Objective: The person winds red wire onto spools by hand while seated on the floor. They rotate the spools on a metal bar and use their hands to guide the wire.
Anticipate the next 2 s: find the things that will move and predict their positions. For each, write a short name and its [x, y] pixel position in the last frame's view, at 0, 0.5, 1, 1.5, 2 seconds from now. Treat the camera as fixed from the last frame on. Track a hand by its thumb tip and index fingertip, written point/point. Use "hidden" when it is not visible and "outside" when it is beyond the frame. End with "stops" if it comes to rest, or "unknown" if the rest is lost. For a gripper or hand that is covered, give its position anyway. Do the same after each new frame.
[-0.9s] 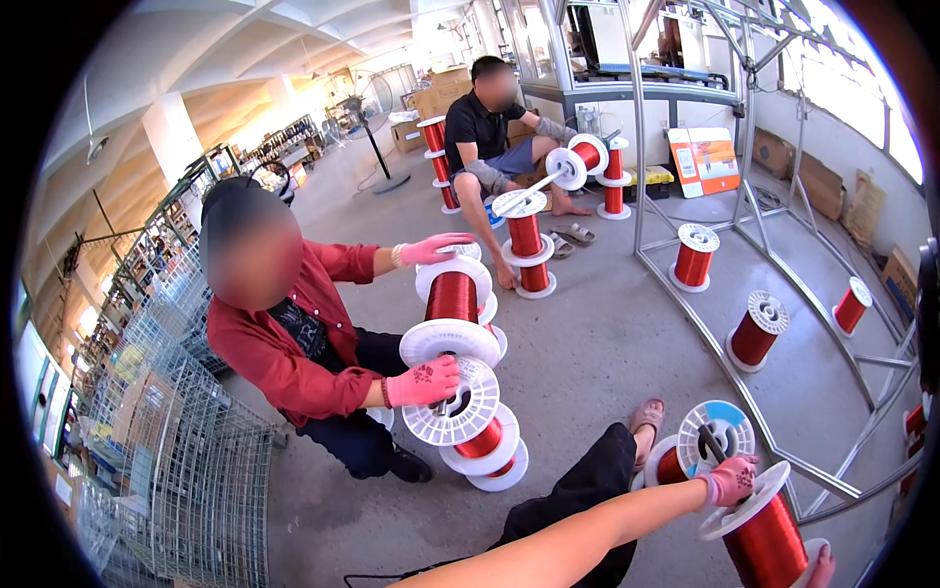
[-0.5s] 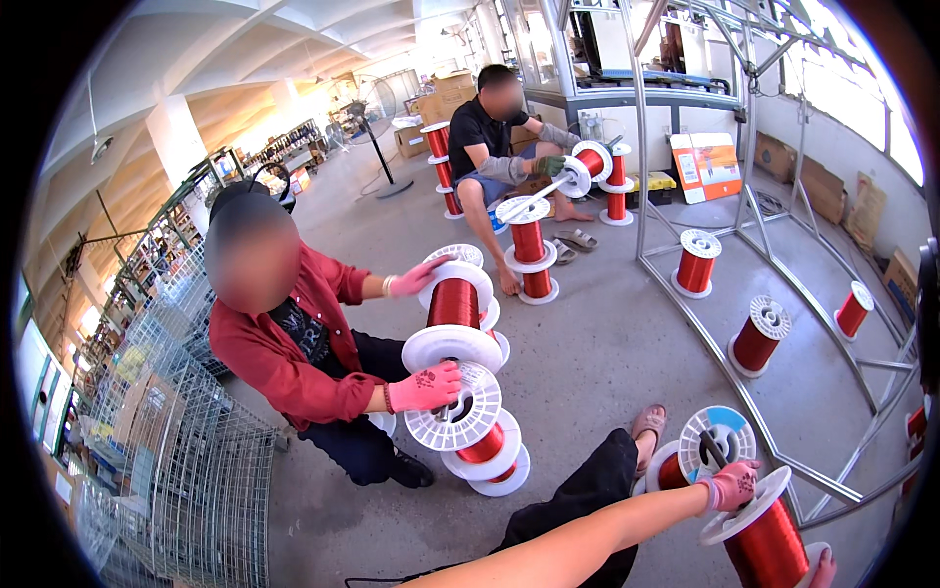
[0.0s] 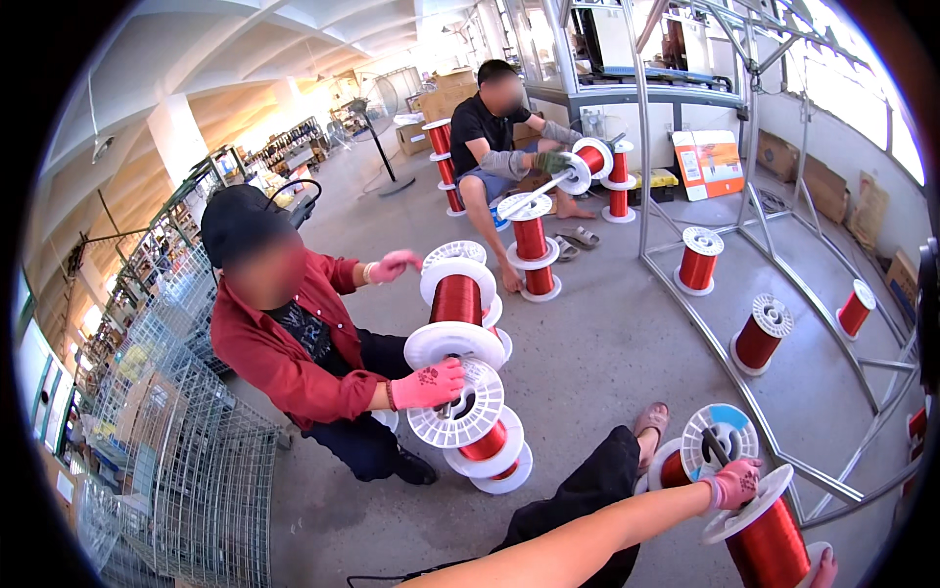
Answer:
right hand: [829, 547]/[824, 552] [832, 552]/[823, 558] [823, 548]/[818, 552] [826, 554]/[821, 556] outside

